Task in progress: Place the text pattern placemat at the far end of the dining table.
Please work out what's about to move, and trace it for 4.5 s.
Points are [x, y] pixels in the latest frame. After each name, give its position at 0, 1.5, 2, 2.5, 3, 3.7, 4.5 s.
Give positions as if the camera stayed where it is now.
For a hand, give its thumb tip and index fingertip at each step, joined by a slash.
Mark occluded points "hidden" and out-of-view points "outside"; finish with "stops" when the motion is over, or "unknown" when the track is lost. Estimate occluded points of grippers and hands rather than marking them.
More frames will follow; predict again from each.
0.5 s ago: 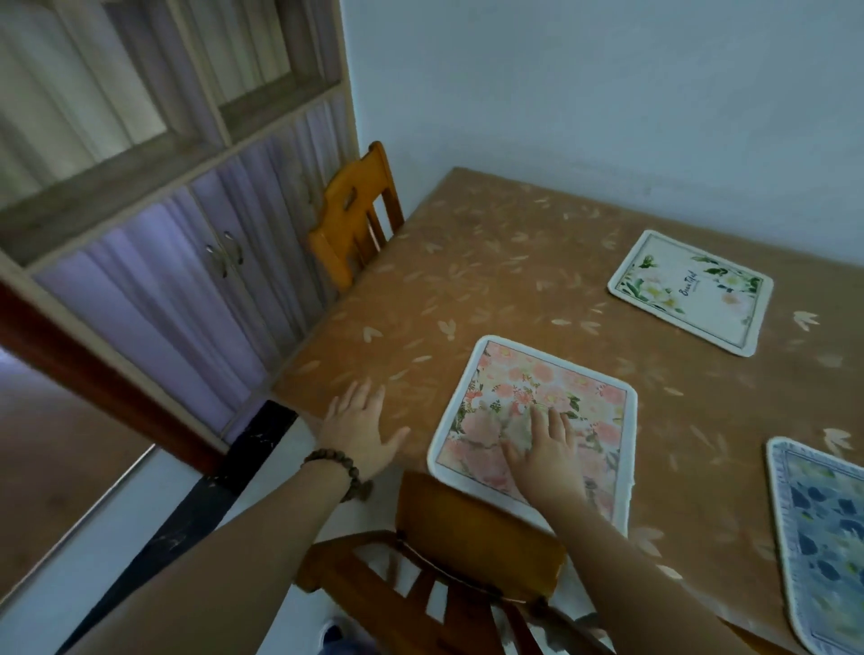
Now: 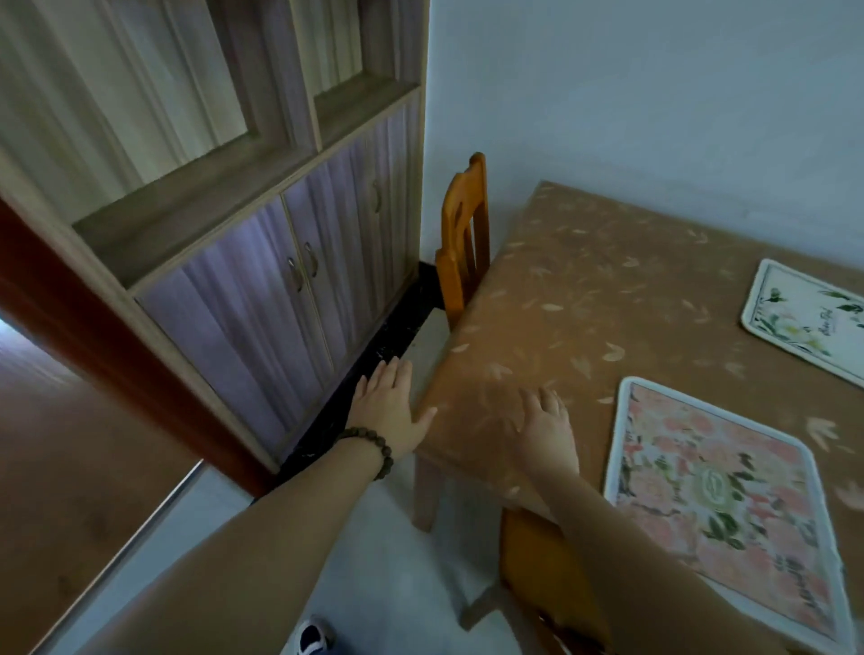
white floral placemat with "Beautiful" text: [823, 321] [823, 321] [823, 321] [823, 321] [817, 321] [819, 317] [686, 280]
left hand: [434, 402]/[405, 353] [570, 214]/[587, 193] [624, 209]/[645, 197] [681, 241]/[706, 226] [740, 307]/[776, 301] [757, 294]/[754, 301] [616, 259]/[622, 257]
right hand: [504, 410]/[522, 387] [596, 258]/[619, 273] [635, 244]/[657, 260] [690, 282]/[714, 297] [744, 321]/[764, 323] [743, 321]/[754, 324] [595, 278]/[603, 270]

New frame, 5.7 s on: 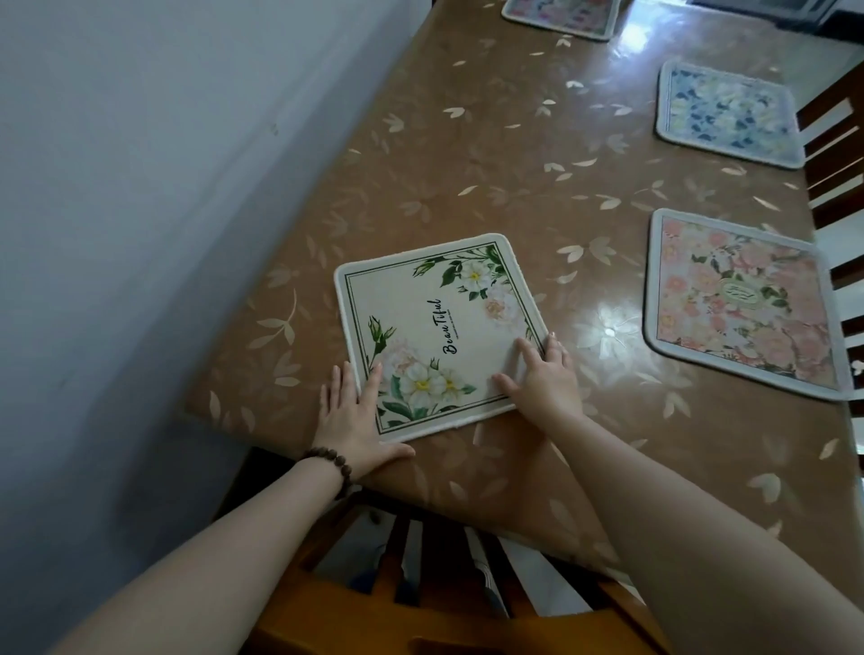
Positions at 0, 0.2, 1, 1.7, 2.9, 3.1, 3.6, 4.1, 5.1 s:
white floral placemat with "Beautiful" text: [441, 332] [452, 328] [477, 309] [470, 314] [463, 353] [477, 373] [495, 398] [472, 406] [471, 409]
left hand: [417, 446]/[373, 358] [405, 429]/[375, 342] [436, 391]/[401, 340] [434, 392]/[411, 338] [387, 374]/[379, 321] [401, 389]/[398, 334] [427, 453]/[405, 375] [398, 496]/[393, 395] [416, 493]/[391, 393]
right hand: [495, 371]/[522, 336] [495, 379]/[522, 348] [528, 322]/[543, 299] [521, 302]/[535, 271] [512, 403]/[537, 370] [528, 430]/[553, 398] [525, 457]/[573, 426] [484, 484]/[545, 431] [478, 526]/[542, 441]

